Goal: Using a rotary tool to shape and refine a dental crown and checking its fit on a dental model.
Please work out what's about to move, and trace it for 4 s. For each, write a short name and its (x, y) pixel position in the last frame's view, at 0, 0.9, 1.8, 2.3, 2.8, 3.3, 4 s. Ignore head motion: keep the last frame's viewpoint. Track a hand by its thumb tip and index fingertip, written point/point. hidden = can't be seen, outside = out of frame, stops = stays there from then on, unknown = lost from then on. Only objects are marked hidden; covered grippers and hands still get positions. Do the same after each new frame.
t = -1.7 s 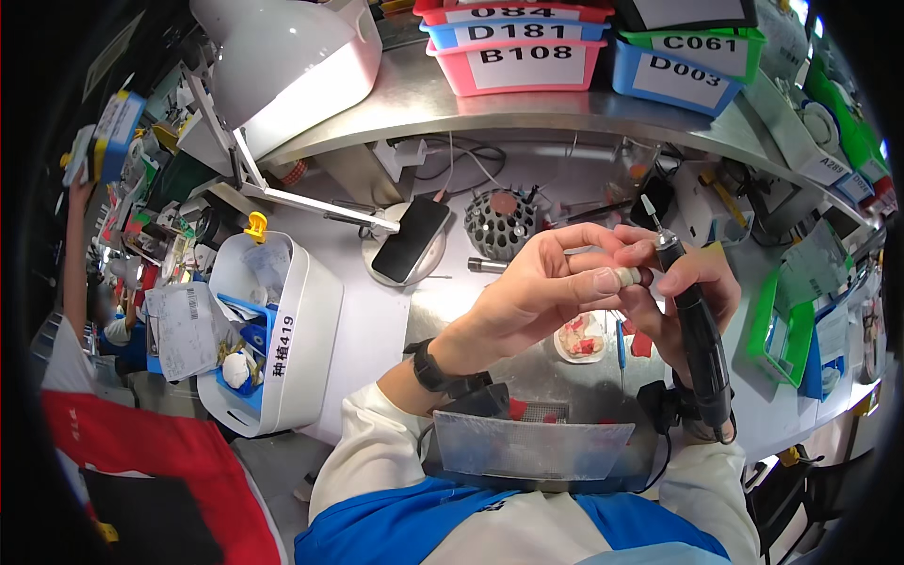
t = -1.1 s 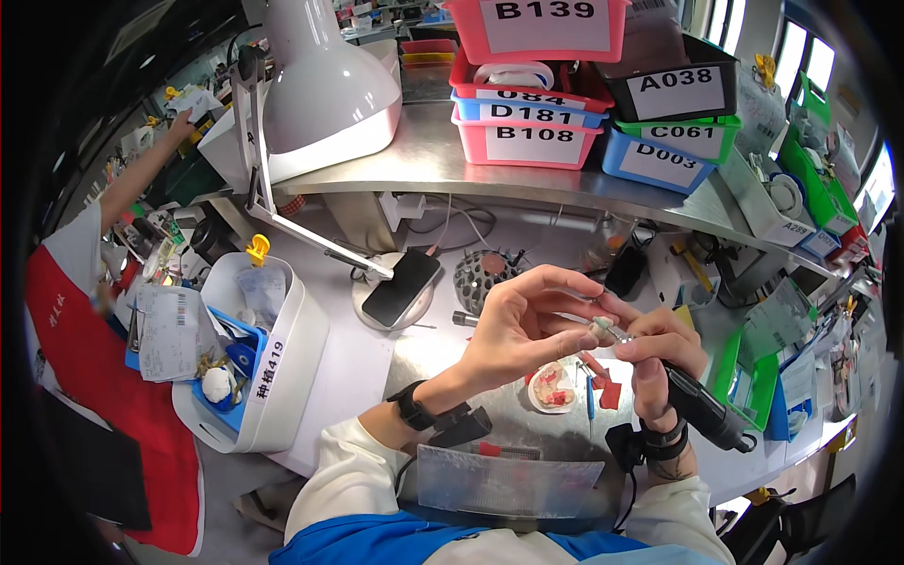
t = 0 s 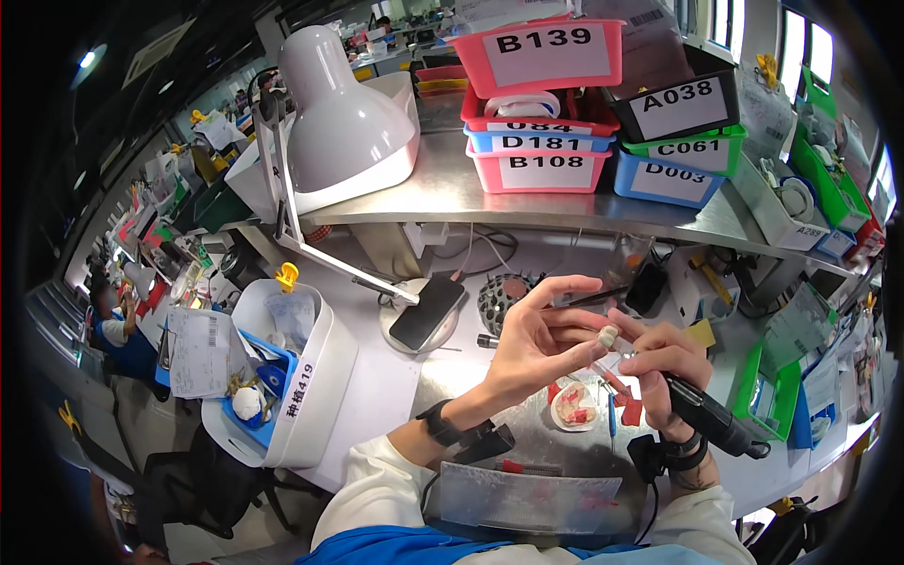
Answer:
black rotary handpiece: (702, 412) (707, 408) (695, 425) (717, 392) (642, 339) (575, 349) (556, 336)
small dental crown: (609, 336) (604, 344) (597, 340) (602, 346) (600, 370) (565, 319) (543, 303)
black tray labeled A038: (675, 103) (675, 103) (675, 103) (675, 103) (675, 103) (675, 103) (808, 131)
left hand: (602, 348)/(596, 286) (596, 353)/(569, 255) (588, 354)/(586, 274) (593, 359)/(578, 267) (595, 379)/(615, 371) (549, 314)/(584, 317) (518, 291)/(552, 292)
right hand: (640, 371)/(625, 364) (639, 371)/(626, 365) (631, 375)/(619, 367) (649, 363)/(629, 360) (601, 381)/(605, 392) (721, 128)/(742, 74) (829, 207)/(853, 185)

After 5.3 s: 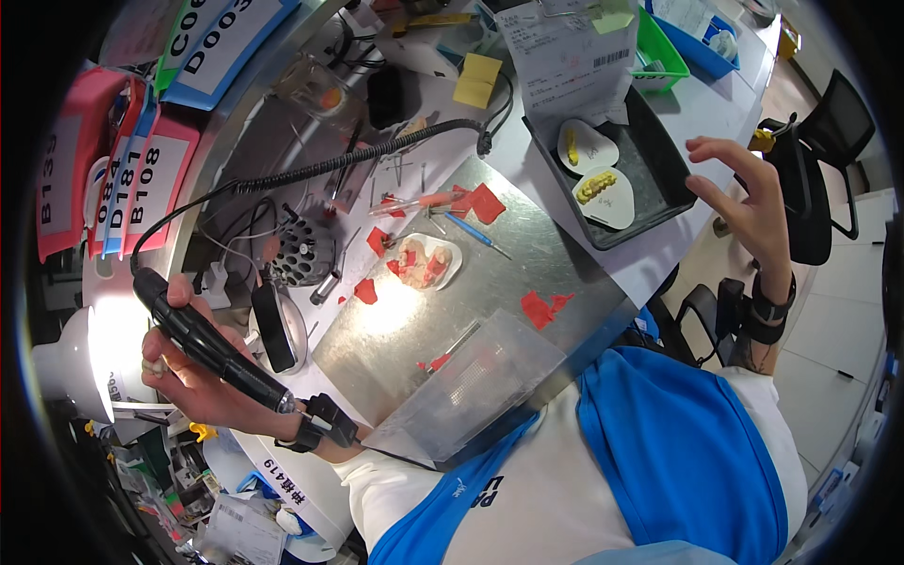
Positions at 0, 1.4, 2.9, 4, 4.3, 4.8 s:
black rotary handpiece: (212, 346) (226, 339) (226, 337) hidden hidden (314, 264)
yellow dental model on white base: (605, 196) (599, 218) (569, 271) (209, 375) (189, 395) (160, 405)
left hand: (147, 376)/(160, 364) (157, 365)/(171, 348) (157, 369)/(172, 345) (228, 291)/(237, 248) (241, 288)/(244, 255) (249, 263)/(258, 256)
right hand: (694, 187)/(697, 156) (604, 250)/(598, 196) (609, 265)/(530, 182) (197, 369)/(167, 306) (170, 395)/(161, 342) (148, 415)/(130, 370)

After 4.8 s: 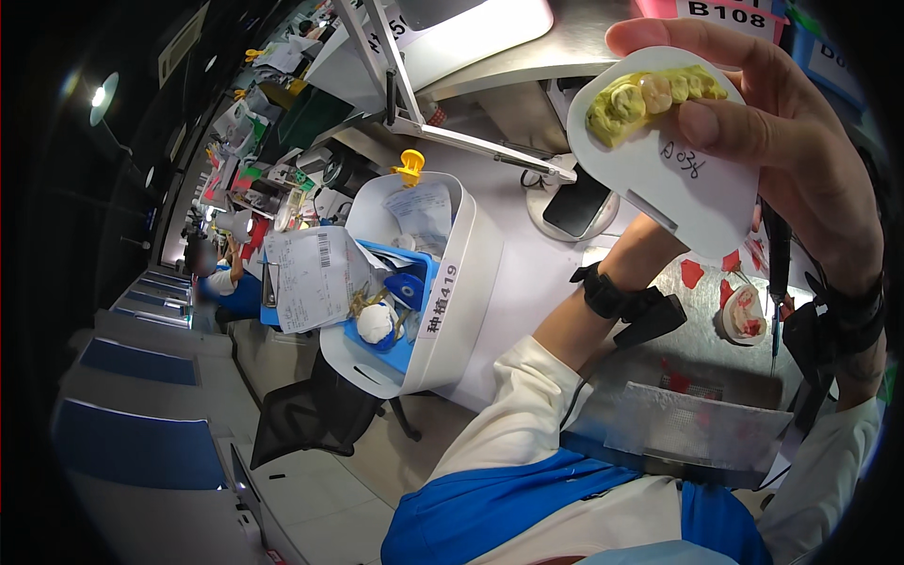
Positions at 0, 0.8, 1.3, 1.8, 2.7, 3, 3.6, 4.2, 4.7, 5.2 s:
black rotary handpiece: (778, 254) (776, 248) (777, 250) (757, 227) (674, 309) stops
yellow dental model on white base: (667, 141) (662, 137) (691, 153) (858, 371) (828, 410) (828, 416) (828, 416) hidden hidden hidden
white articulated desk lamp: (438, 11) (438, 11) (438, 11) (438, 11) (438, 11) (438, 11) (438, 11) outside outside (618, 28)
left hand: (742, 179)/(751, 186) (748, 173)/(751, 191) (743, 175)/(752, 182) (751, 171)/(765, 180) (673, 290)/(677, 290) (666, 315)/(666, 307) (604, 284)/(618, 254) outside (391, 20)/(434, 48) (444, 28)/(455, 66)
right hand: (672, 127)/(609, 51) (667, 121)/(601, 45) (703, 156)/(643, 62) (856, 376)/(860, 318) (827, 421)/(836, 397) (870, 401)/(875, 384) (870, 325)/(870, 309) outside outside outside

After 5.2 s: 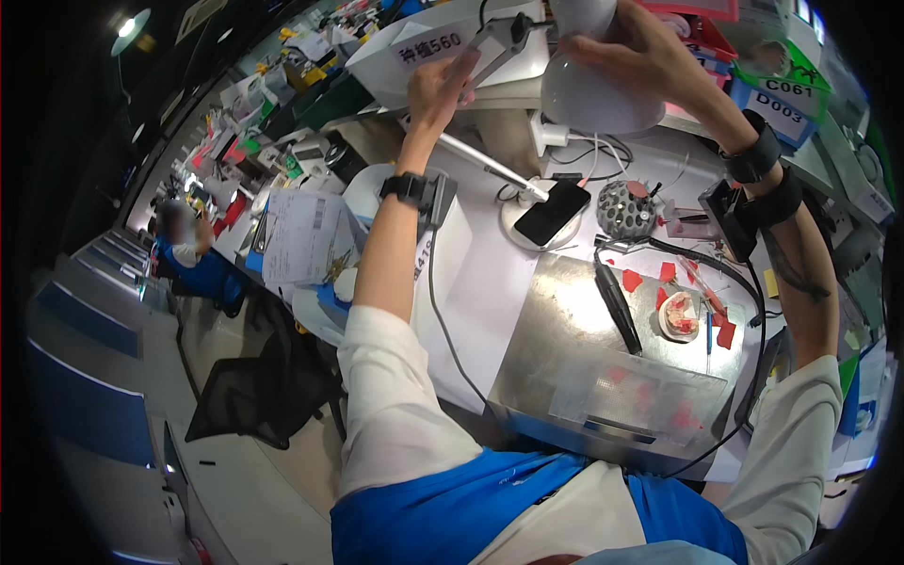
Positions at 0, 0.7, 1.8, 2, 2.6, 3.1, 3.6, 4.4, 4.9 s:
white articulated desk lamp: (600, 78) (606, 71) (587, 69) (602, 67) (622, 84) (605, 88) (444, 163) (616, 111) (652, 152)
left hand: (476, 53)/(471, 85) (524, 121)/(475, 121) (509, 161)/(486, 160) (512, 164)/(489, 164) (499, 183)/(476, 182) (490, 177)/(463, 176) (502, 177)/(473, 175) (510, 183)/(486, 184) (521, 165)/(497, 171)
right hand: (570, 40)/(583, 6) (599, 19)/(605, 10) (559, 13)/(577, 5) (558, 12)/(575, 10) (556, 2)/outside (545, 5)/outside unknown

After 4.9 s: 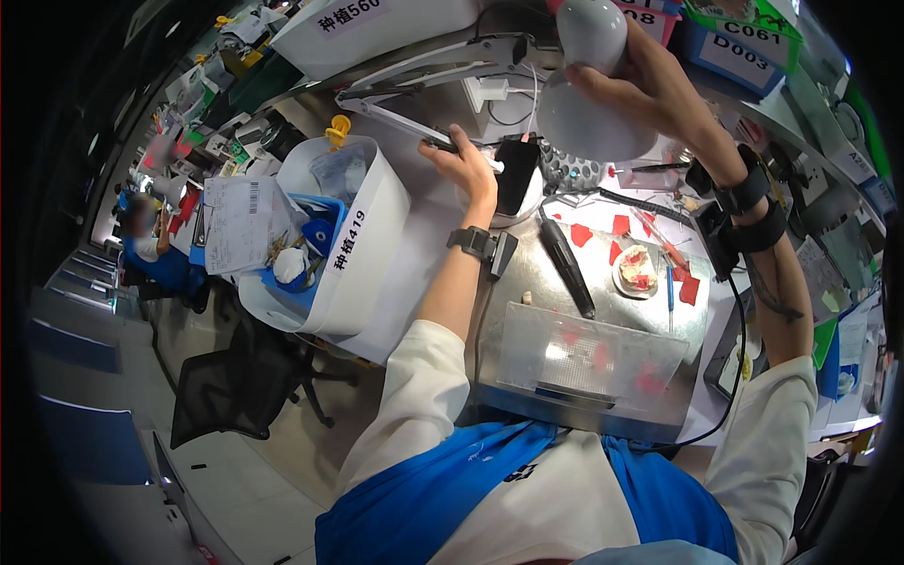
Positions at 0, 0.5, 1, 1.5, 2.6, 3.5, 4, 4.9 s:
white articulated desk lamp: (593, 99) (599, 87) (538, 32) outside (568, 26) outside stops
pink pen: (667, 244) (667, 244) (667, 244) (667, 244) (667, 244) (667, 244) (655, 233) (841, 366)
left hand: (454, 124)/(431, 133) (485, 182)/(454, 162) (536, 196)/(536, 182) (319, 38)/(303, 26) (437, 36)/(405, 21) (427, 40)/outside (586, 210)/(591, 148) (816, 299)/(834, 273)
right hand: (580, 77)/(584, 29) (613, 55)/(616, 16) (634, 66)/(635, 30) outside outside (692, 91)/(692, 53) (668, 259)/(677, 253) (825, 318)/(829, 319)

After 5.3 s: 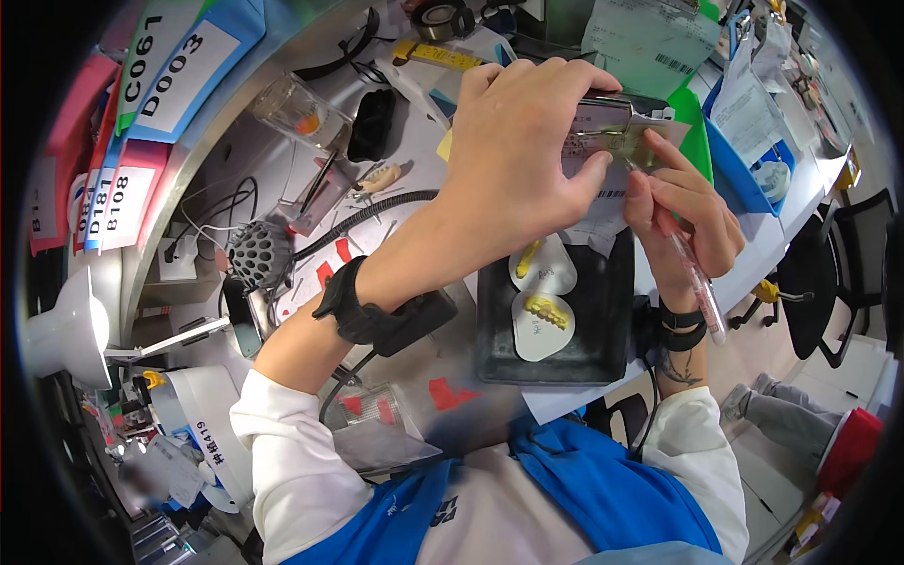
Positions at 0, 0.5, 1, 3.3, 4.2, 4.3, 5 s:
black tray labeled A038: (557, 314) (557, 314) (557, 314) (557, 314) (557, 314) (557, 314) (587, 323)
pink pen: (692, 268) (687, 267) (690, 266) (707, 266) (454, 284) (454, 285) (445, 274)
clipped paper order form with green note: (614, 158) (615, 159) (617, 160) (609, 159) (545, 208) (545, 208) (611, 205)
left hand: (596, 152)/(610, 89) (595, 143)/(601, 99) (592, 139)/(599, 96) (589, 141)/(596, 94) (484, 87)/(472, 31) (484, 95)/(471, 39) (586, 166)/(564, 105)
right hand: (630, 166)/(652, 185) (629, 165)/(651, 181) (634, 161)/(657, 177) (648, 162)/(672, 179) (469, 306)/(444, 283) (465, 304)/(447, 290) (650, 387)/(633, 384)

